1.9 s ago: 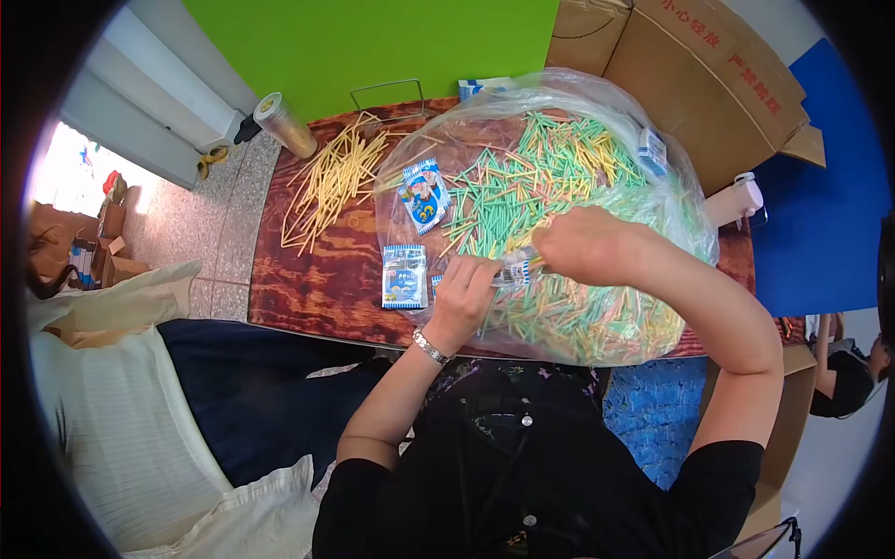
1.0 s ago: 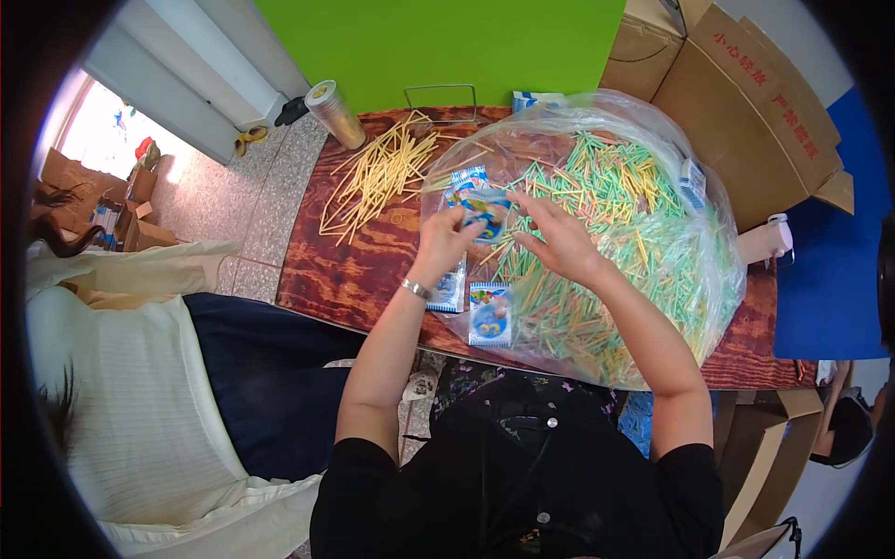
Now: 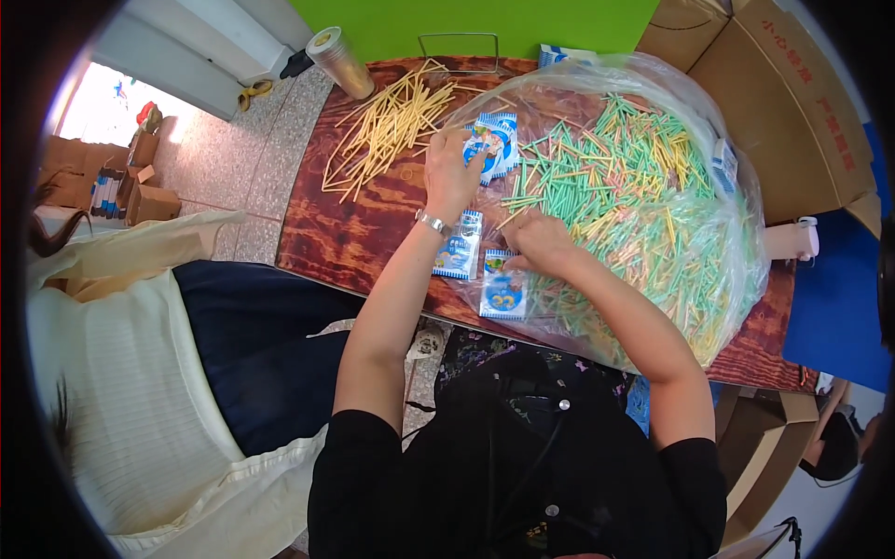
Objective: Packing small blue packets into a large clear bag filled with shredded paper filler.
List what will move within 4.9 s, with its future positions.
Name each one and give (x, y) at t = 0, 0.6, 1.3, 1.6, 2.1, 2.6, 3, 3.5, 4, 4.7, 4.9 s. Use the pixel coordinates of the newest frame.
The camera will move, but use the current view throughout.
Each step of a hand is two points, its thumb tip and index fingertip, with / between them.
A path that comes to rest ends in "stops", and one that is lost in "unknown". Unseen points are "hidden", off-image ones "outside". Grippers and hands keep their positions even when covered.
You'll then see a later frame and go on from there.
small blue candy packet: (503, 285) (504, 272) (524, 243) (542, 250) (536, 255) (529, 260) (542, 250) (639, 218) (587, 228) (577, 242) (574, 244)
bunch of thin candy straws: hidden hidden hidden hidden hidden (672, 148) (685, 184) (636, 260) (699, 252) (651, 249) (624, 241)
left hand: (481, 152)/(467, 135) (491, 264)/(491, 238) (512, 260)/(511, 250) (539, 259)/(525, 255) (536, 268)/(516, 264) (529, 272)/(509, 268) (533, 262)/(535, 250) (637, 220)/(643, 194) (584, 237)/(586, 219) (564, 252)/(550, 241) (558, 252)/(547, 241)
right hand: (512, 267)/(518, 240) (516, 261)/(518, 243) (527, 250)/(524, 235) (555, 248)/(549, 230) (669, 151)/(673, 154) (671, 161)/(672, 163) (684, 171)/(683, 182) (625, 240)/(611, 237) (699, 257)/(704, 254) (650, 265)/(658, 271) (626, 258)/(637, 258)

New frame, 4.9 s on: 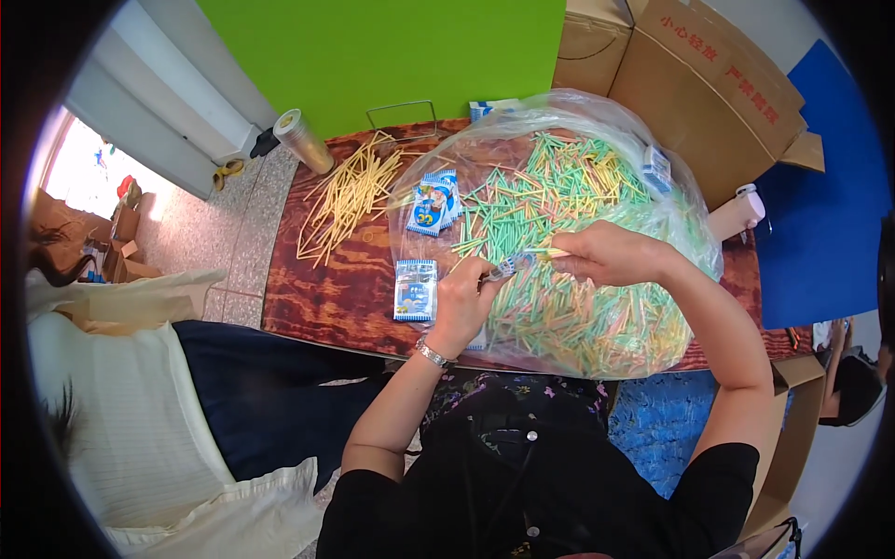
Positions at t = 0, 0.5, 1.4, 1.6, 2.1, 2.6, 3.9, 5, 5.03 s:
small blue candy packet: (509, 267) (506, 265) (503, 276) (503, 278) (501, 266) (453, 235) (428, 211) stops
small blue candy packet: (469, 330) (469, 330) (469, 330) (469, 330) (469, 330) (469, 330) (486, 267) (491, 287) (493, 287)
bunch of thin candy straws: (551, 253) (543, 249) (529, 262) (527, 261) hidden hidden hidden hidden hidden
left hand: (502, 279)/(490, 271) (490, 282)/(484, 274) (493, 283)/(489, 276) (495, 285)/(491, 276) (500, 281)/(495, 263) (442, 241)/(445, 231) (488, 282)/(464, 284) (495, 298)/(473, 304) (497, 298)/(474, 304)
right hand: (554, 266)/(568, 265) (565, 260)/(572, 257) (548, 270)/(558, 263) (549, 268)/(557, 261) (543, 270)/(523, 226) (477, 234)/(477, 225) (519, 237)/(512, 225) (604, 176)/(602, 183) (608, 176)/(605, 182)

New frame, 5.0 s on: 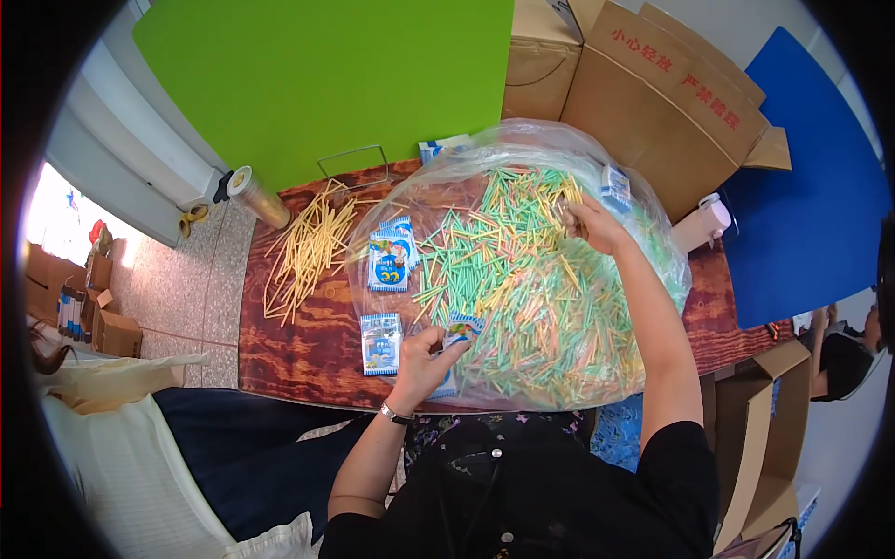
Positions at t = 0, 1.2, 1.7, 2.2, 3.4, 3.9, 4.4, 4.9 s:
small blue candy packet: (460, 334) (452, 334) (457, 327) (451, 330) (440, 323) (465, 328) (453, 329) (456, 332)
bunch of thin candy straws: (569, 207) (610, 266) (564, 285) (491, 314) hidden (514, 306) (487, 313) (493, 318)
left hand: (464, 344)/(443, 351) (450, 344)/(449, 336) (464, 332)/(451, 335) (463, 328)/(446, 330) (450, 329)/(434, 330) (463, 334)/(448, 329) (451, 335)/(441, 329) (439, 337)/(440, 329)
right hand: (569, 203)/(567, 210) (612, 278)/(616, 278) (632, 284)/(634, 283) (504, 331)/(516, 319) (588, 281)/(591, 280) (523, 317)/(529, 305) (494, 330)/(508, 317) (503, 334)/(518, 322)

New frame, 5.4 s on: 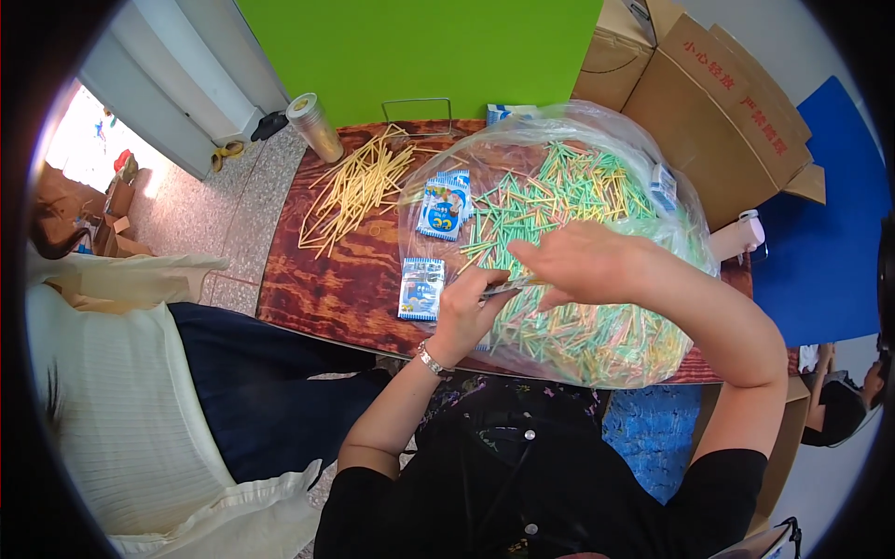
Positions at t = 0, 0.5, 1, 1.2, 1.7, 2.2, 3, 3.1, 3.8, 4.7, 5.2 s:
small blue candy packet: (503, 289) (468, 236) (445, 224) stops
small blue candy packet: (475, 325) (475, 325) (465, 303) (464, 303) (496, 287) (493, 276) (499, 277) (497, 278) (496, 279) (516, 272) (513, 276)
bunch of thin candy straws: hidden hidden hidden hidden hidden hidden (599, 203) (598, 199) (647, 242) (552, 265) (530, 266)
left hand: (509, 289)/(504, 277) (457, 249)/(455, 240) (437, 227)/(426, 224) (434, 227)/(423, 215) (489, 294)/(475, 297) (484, 287)/(472, 286) (490, 289)/(477, 294) (489, 289)/(476, 295) (489, 290)/(484, 291) (503, 285)/(496, 271) (507, 290)/(502, 275)
right hand: (549, 297)/(537, 262) (492, 235)/(478, 213) (476, 297)/(452, 257) (483, 287)/(457, 263) (499, 278)/(496, 266) (591, 193)/(594, 188) (594, 204)/(603, 208) (596, 202)/(603, 204) (658, 248)/(657, 245) (562, 277)/(566, 270) (566, 271)/(565, 271)

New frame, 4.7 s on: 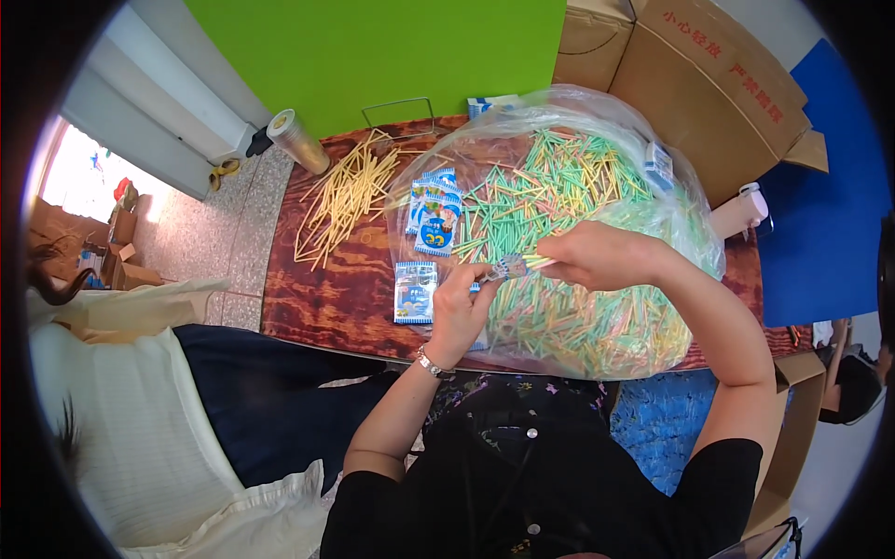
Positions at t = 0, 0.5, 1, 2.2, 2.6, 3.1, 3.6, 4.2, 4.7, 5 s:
small blue candy packet: (503, 270) (500, 274) (504, 284) (429, 246) (436, 236) (431, 224) stops
small blue candy packet: (464, 329) (464, 329) (464, 329) (464, 329) (464, 329) (464, 329) (460, 311) (460, 297) (480, 280) (473, 285)
bunch of thin candy straws: (538, 260) (519, 262) hidden hidden hidden hidden hidden hidden hidden hidden
left hand: (494, 284)/(485, 270) (497, 288)/(491, 274) (509, 299)/(499, 273) (420, 261)/(418, 247) (434, 238)/(423, 239) (432, 230)/(412, 226) (448, 281)/(441, 266) (460, 302)/(450, 287) (470, 289)/(458, 285) (470, 297)/(456, 297)
right hand: (549, 272)/(555, 264) (555, 264)/(555, 265) (534, 283)/(506, 248) (526, 294)/(510, 263) (524, 305)/(508, 283) (466, 292)/(463, 262) (470, 289)/(450, 261) (476, 285)/(459, 263) (487, 279)/(472, 263) (570, 186)/(574, 168)

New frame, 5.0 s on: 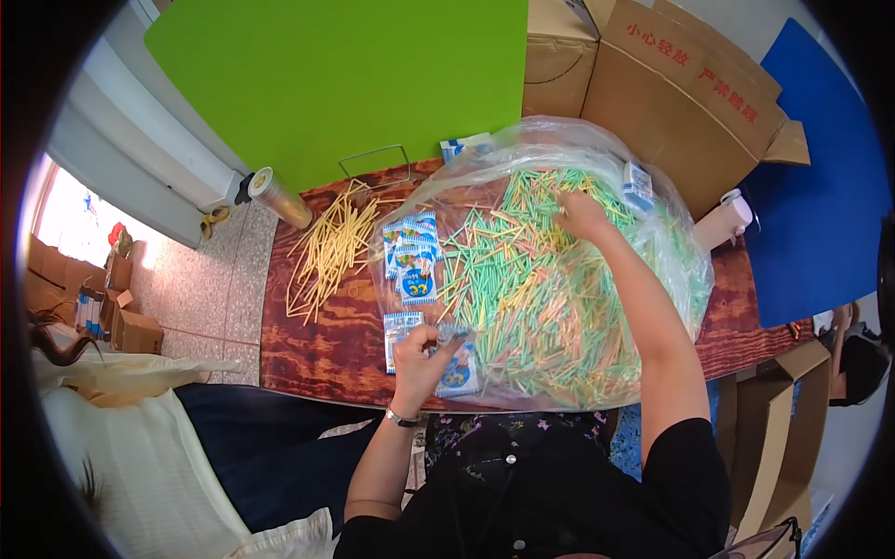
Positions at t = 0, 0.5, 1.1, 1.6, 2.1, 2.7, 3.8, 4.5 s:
small blue candy packet: (453, 337) (477, 345) (484, 348) (489, 356) (496, 360) (495, 362) (499, 352) (506, 349)
bunch of thin candy straws: hidden hidden (572, 202) (598, 251) (605, 284) (615, 266) (637, 315) (527, 334)
left hand: (457, 343)/(443, 344) (485, 356)/(469, 356) (487, 354)/(472, 354) (493, 363)/(477, 363) (495, 367)/(480, 366) (492, 366)/(479, 366) (494, 357)/(488, 347) (505, 349)/(495, 341)
right hand: (548, 218)/(551, 199) (545, 224)/(557, 210) (568, 207)/(581, 205) (608, 254)/(611, 262) (608, 304)/(618, 292) (620, 277)/(624, 280) (652, 326)/(651, 319) (554, 334)/(554, 325)

